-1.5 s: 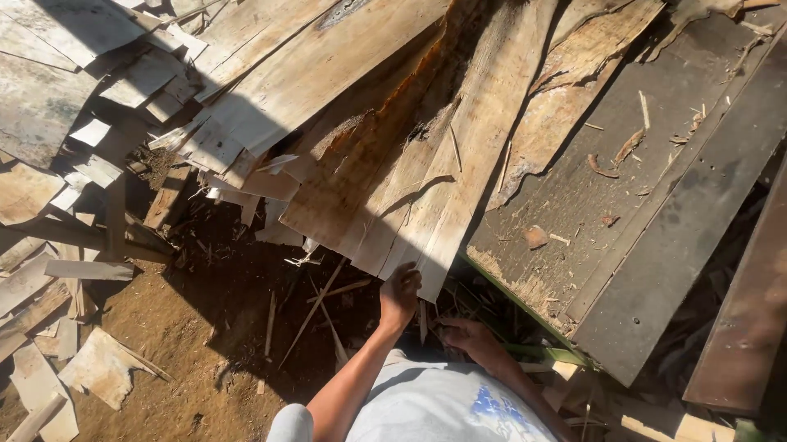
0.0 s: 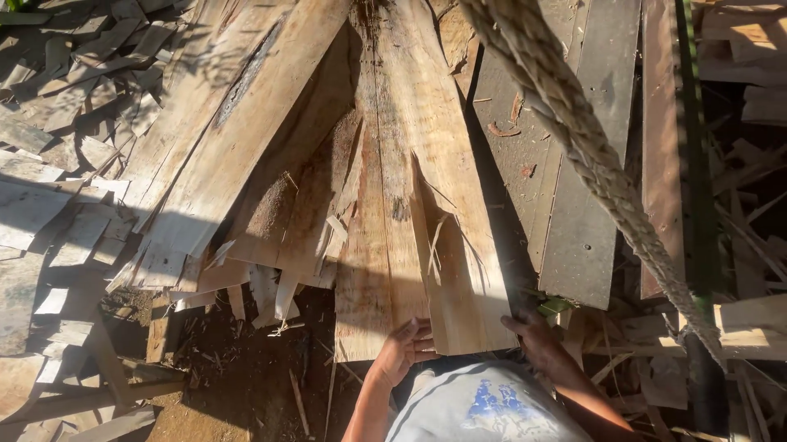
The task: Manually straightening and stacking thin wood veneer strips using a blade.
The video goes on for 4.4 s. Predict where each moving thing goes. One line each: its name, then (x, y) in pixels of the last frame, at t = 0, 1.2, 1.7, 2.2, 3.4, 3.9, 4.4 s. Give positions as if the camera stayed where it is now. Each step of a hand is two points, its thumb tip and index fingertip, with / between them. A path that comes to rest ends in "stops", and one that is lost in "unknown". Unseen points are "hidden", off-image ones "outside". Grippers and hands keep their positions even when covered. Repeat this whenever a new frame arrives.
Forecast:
narrow wood veneer strip: (445, 196) (510, 196) hidden hidden hidden hidden hidden
wide wood veneer sheet with dark knot: (379, 215) (463, 204) (499, 182) (528, 209) (556, 232) (571, 221) (613, 214)
left hand: (413, 318)/(434, 321) (582, 275)/(570, 269) (407, 309)/(381, 293) (387, 297)/(383, 307) (431, 251)/(432, 255) (421, 239)/(433, 243) (451, 239)/(454, 241)
right hand: (503, 317)/(498, 312) (513, 339)/(521, 337) (528, 356)/(522, 347) (578, 416)/(565, 412) unknown

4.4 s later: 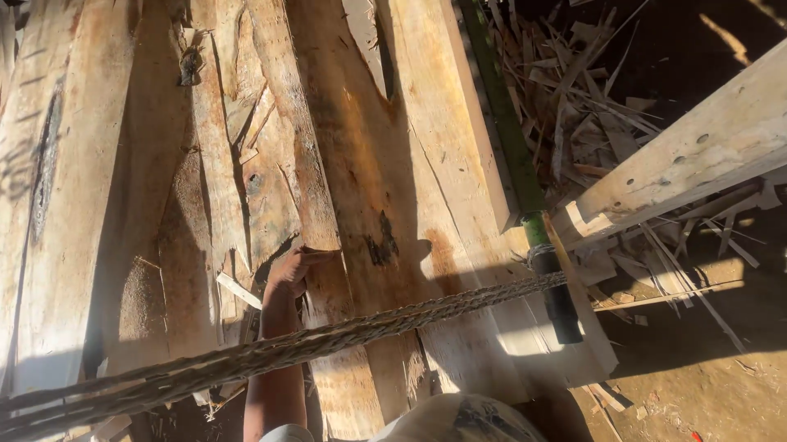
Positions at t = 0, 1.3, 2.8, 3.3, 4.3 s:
wide wood veneer sheet with dark knot: (387, 203) (430, 190) (424, 182) (425, 192) (427, 172)
green lever cutter blade with black handle: (494, 123) (494, 123) (481, 138) stops
left hand: (327, 254)/(332, 253) (369, 329)/(363, 329) (365, 308)/(364, 304) (364, 307)/(362, 307) (427, 269)/(417, 280)
right hand: (526, 424)/(528, 415) (548, 347)/(528, 348) (555, 296)/(544, 278) (528, 319)/(529, 320) (536, 332)/(542, 329)

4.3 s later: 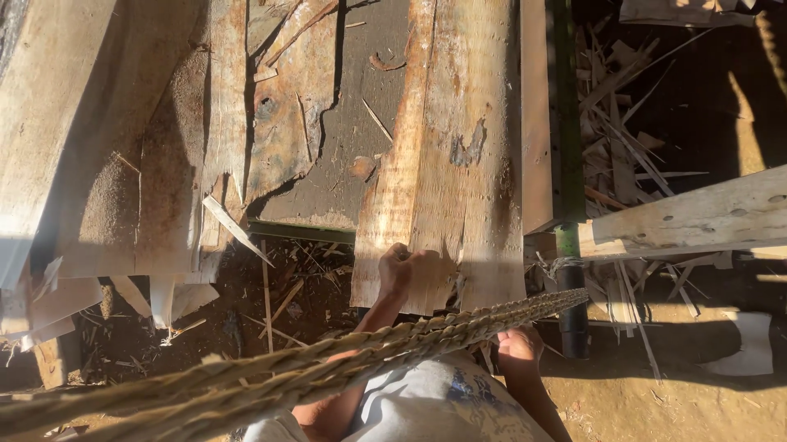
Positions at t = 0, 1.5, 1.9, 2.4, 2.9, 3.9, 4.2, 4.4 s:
wide wood veneer sheet with dark knot: (449, 153) (446, 140) (449, 139) (450, 145) (435, 157) (427, 152) (424, 153) (427, 143)
green lever cutter blade with black handle: (551, 129) (549, 134) (550, 127) (532, 148) (548, 138) (530, 125) stops
left hand: (425, 252)/(413, 261) (436, 220)/(428, 215) (438, 218)/(429, 212) (438, 216)/(429, 210) (424, 245)/(419, 246) (403, 298)/(403, 290) (396, 291)/(395, 279) (384, 293)/(387, 276)
right hand: (508, 336)/(514, 335) (548, 314)/(561, 281) (540, 312)/(559, 281) (493, 308)/(503, 296) (545, 318)/(533, 312) (444, 214)/(449, 208) (480, 315)/(487, 308) (470, 315)/(467, 316)

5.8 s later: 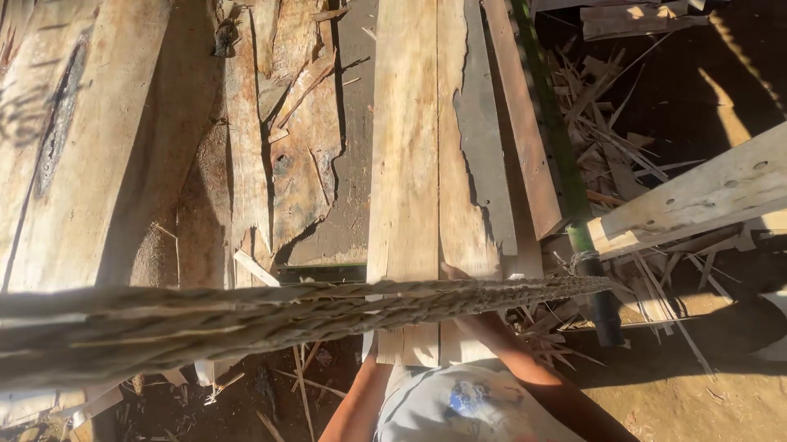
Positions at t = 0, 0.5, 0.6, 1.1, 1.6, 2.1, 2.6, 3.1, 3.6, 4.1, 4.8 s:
wide wood veneer sheet with dark knot: (424, 178) (424, 190) (427, 190) (435, 191) (437, 196) (446, 192) (464, 182) (471, 183) (466, 176) (462, 182) (457, 178)
green lever cutter blade with black handle: (537, 129) (537, 129) (537, 129) (537, 129) (537, 129) (537, 129) (537, 129) (528, 134) (522, 127) (514, 130) (511, 127)
left hand: (401, 302)/(414, 296) (399, 356)/(404, 356) (384, 365)/(393, 370) (395, 301)/(402, 300) (416, 298)/(414, 291) (425, 309)/(421, 299) (443, 299)/(440, 294) (457, 290)/(458, 285) (456, 277)/(455, 275) (468, 273)/(468, 272) (463, 258)/(464, 256)
right hand: (439, 300)/(443, 274) (502, 315)/(506, 307) (505, 314)/(508, 307) (520, 314)/(521, 311) (523, 321)/(523, 317) (542, 313)/(548, 305) (564, 316)/(559, 305) (592, 288)/(572, 270) (575, 306)/(572, 272) (569, 304)/(567, 268) (563, 307)/(566, 272)

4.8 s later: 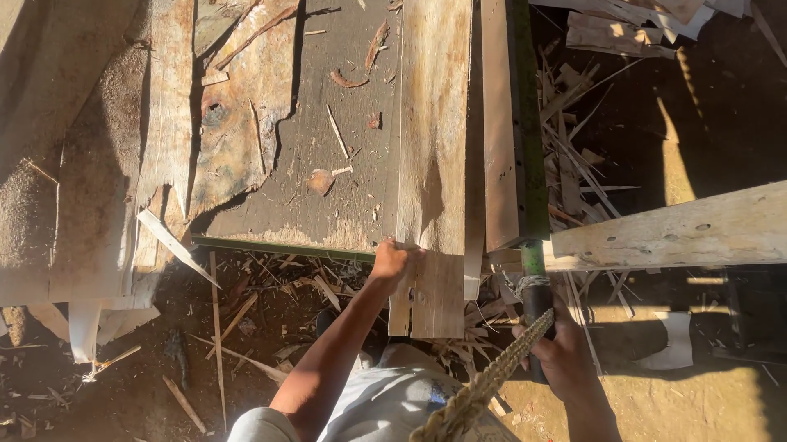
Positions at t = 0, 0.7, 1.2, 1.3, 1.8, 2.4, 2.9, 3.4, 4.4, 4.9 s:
wide wood veneer sheet with dark knot: (432, 166) (435, 166) (438, 158) (439, 154) (437, 141) (429, 125) (423, 137) (400, 180) (394, 186) (402, 188)
green lever cutter blade with black handle: (514, 135) (513, 138) (502, 141) (504, 140) (502, 140) (485, 129) (512, 130) (518, 190) (532, 163) (532, 163)
left hand: (422, 252)/(422, 249) (423, 248)/(423, 244) (417, 237)/(418, 230) (423, 221)/(412, 215) (425, 192)/(417, 186) (418, 189)/(415, 189) (417, 219)/(411, 220) (404, 223)/(390, 226) (401, 231)/(366, 230) (389, 207)/(380, 215)
right hand: (517, 328)/(525, 291) (514, 330)/(524, 300) (496, 320)/(517, 292) (502, 318)/(518, 293) (501, 314)/(524, 280) (477, 302)/(486, 287) (504, 305)/(520, 291) (515, 322)/(527, 306) (459, 270)/(463, 273) (454, 291)/(464, 281)

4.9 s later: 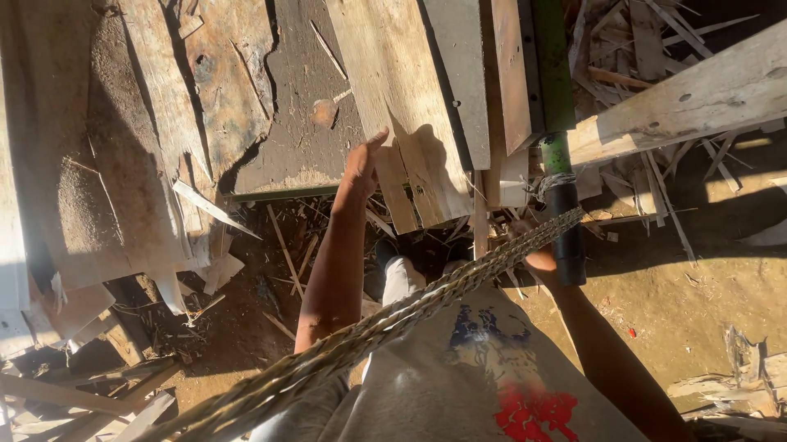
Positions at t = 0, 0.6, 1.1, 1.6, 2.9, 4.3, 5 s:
wide wood veneer sheet with dark knot: (396, 104) (406, 85) (400, 68) (305, 37) (257, 99) (251, 48) (243, 30)
green lever cutter blade with black handle: (535, 86) (535, 86) (535, 86) (535, 86) (511, 48) (504, 13) (520, 14)
left hand: (384, 130)/(382, 142) (378, 85)/(394, 94) (357, 64)/(373, 63) (298, 61)/(289, 56) (326, 99)/(331, 112) (318, 68)/(315, 84) (648, 209)/(624, 189)
right hand: (466, 209)/(478, 196) (500, 232)/(497, 225) (491, 249)/(486, 241) (535, 216)/(522, 212) (536, 224)/(557, 178) (524, 231)/(552, 188) (544, 230)/(558, 204)

